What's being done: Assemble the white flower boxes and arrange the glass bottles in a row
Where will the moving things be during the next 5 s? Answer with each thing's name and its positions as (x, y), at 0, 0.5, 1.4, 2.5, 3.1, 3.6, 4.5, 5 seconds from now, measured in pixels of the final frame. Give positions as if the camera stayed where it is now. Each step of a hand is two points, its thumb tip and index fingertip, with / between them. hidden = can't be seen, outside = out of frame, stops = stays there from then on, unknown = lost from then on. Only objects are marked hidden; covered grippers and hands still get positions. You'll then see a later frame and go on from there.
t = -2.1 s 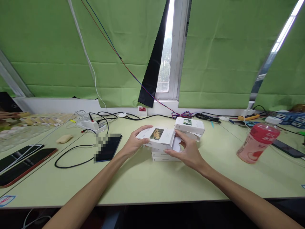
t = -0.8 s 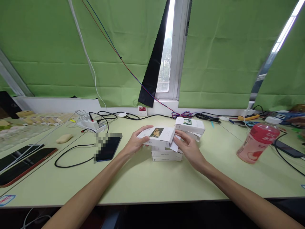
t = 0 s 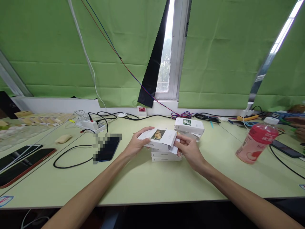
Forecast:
white box with yellow flower picture: (159, 138) (160, 138) (161, 139) (162, 139) (164, 138) (166, 139) stops
left hand: (152, 139)/(154, 129) (153, 139)/(155, 129) (153, 141)/(156, 130) (154, 141)/(157, 131) (156, 141)/(160, 130) (158, 139)/(161, 134) (160, 150)/(164, 142) (156, 149)/(167, 147)
right hand: (171, 140)/(168, 135) (171, 141)/(167, 136) (170, 145)/(167, 139) (170, 142)/(171, 151) (174, 138)/(176, 149) (174, 138)/(176, 147) (172, 141)/(170, 147) (171, 141)/(171, 149)

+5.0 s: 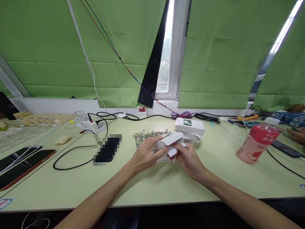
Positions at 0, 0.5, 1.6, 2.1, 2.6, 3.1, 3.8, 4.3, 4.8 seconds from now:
white box with yellow flower picture: (169, 141) (169, 141) (164, 138) (166, 140) (166, 139) (166, 138) (167, 136) (166, 141) (166, 141)
left hand: (157, 150)/(168, 149) (159, 149)/(163, 148) (156, 144)/(154, 135) (158, 144)/(158, 132) (158, 144)/(160, 135) (158, 143)/(160, 133) (159, 145)/(167, 139) (164, 151)/(175, 147) (162, 150)/(169, 143)
right hand: (173, 142)/(172, 150) (171, 142)/(170, 148) (182, 139)/(183, 132) (176, 144)/(176, 130) (176, 143)/(174, 130) (176, 142)/(181, 125) (188, 135)/(186, 128) (188, 134)/(183, 132) (171, 148)/(169, 137)

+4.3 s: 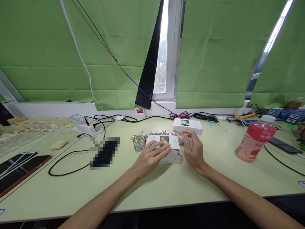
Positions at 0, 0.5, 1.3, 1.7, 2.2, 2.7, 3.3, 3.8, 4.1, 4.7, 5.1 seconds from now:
white box with yellow flower picture: (163, 142) (163, 143) (162, 144) (163, 146) (168, 150) (170, 150) (170, 152) (157, 140) (145, 110) (145, 118) (145, 119)
short stack of white flower boxes: (169, 158) (169, 158) (169, 158) (163, 160) (168, 163) (170, 164) (170, 165) (159, 154) (147, 120) (146, 125) (146, 126)
left hand: (162, 152)/(173, 149) (160, 152)/(166, 145) (149, 135)/(150, 140) (153, 141)/(156, 154) (160, 143)/(162, 155) (164, 147)/(166, 155) (166, 150)/(167, 150) (145, 140)/(147, 136) (136, 110)/(136, 113) (139, 116)/(138, 121) (142, 117)/(140, 119)
right hand: (185, 135)/(181, 133) (169, 149)/(167, 139) (165, 156)/(165, 137) (172, 159)/(165, 139) (177, 160)/(168, 140) (178, 161)/(170, 141) (178, 163)/(171, 141) (177, 151)/(175, 124) (191, 132)/(198, 111) (185, 138)/(206, 120) (181, 140)/(198, 128)

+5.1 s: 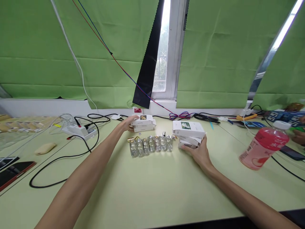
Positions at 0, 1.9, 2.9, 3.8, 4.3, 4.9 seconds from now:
stack of white boxes with green flower picture: (189, 134) (170, 120) stops
group of small glass bottles: (140, 146) (140, 146) (140, 148) (140, 148) (143, 149) (145, 152)
left hand: (140, 118)/(137, 120) (134, 122)/(135, 126) (132, 124)/(141, 132) (132, 124)/(145, 133) (133, 125)/(147, 134) (132, 127)/(145, 135)
right hand: (183, 145)/(200, 131) (175, 129)/(178, 123) (171, 128)/(166, 132) (170, 127)/(160, 134) (171, 127)/(162, 135) (177, 130)/(169, 135)

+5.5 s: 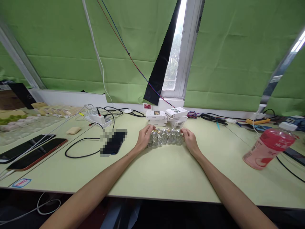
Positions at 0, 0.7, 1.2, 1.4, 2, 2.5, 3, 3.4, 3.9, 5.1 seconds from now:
group of small glass bottles: (156, 138) (157, 137) (158, 137) (158, 137) (155, 137) (152, 137) (150, 135) (148, 134) (152, 133) (146, 134)
left hand: (153, 126)/(156, 129) (163, 134)/(162, 133) (164, 137)/(163, 132) (164, 137)/(163, 131) (161, 139)/(159, 129) (158, 138)/(156, 128) (155, 136)/(154, 128) (153, 132)/(151, 125) (158, 132)/(159, 125) (167, 137)/(167, 128)
right hand: (183, 128)/(179, 132) (175, 133)/(175, 130) (175, 134)/(174, 131) (175, 134)/(174, 131) (175, 134)/(174, 131) (175, 134)/(174, 131) (175, 134)/(174, 131) (175, 134)/(174, 131) (175, 135)/(175, 130) (183, 137)/(180, 136)

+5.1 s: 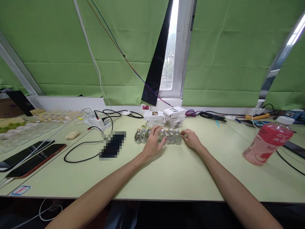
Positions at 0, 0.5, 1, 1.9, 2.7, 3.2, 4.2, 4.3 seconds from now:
left hand: (165, 137)/(165, 128) (172, 152)/(172, 155) (172, 152)/(170, 156) unknown
right hand: (182, 136)/(180, 135) (181, 129)/(178, 129) (179, 127)/(177, 127) (178, 129)/(176, 128) (177, 129)/(176, 128) (177, 130)/(175, 130) (170, 132)/(170, 133) (169, 133)/(169, 134)

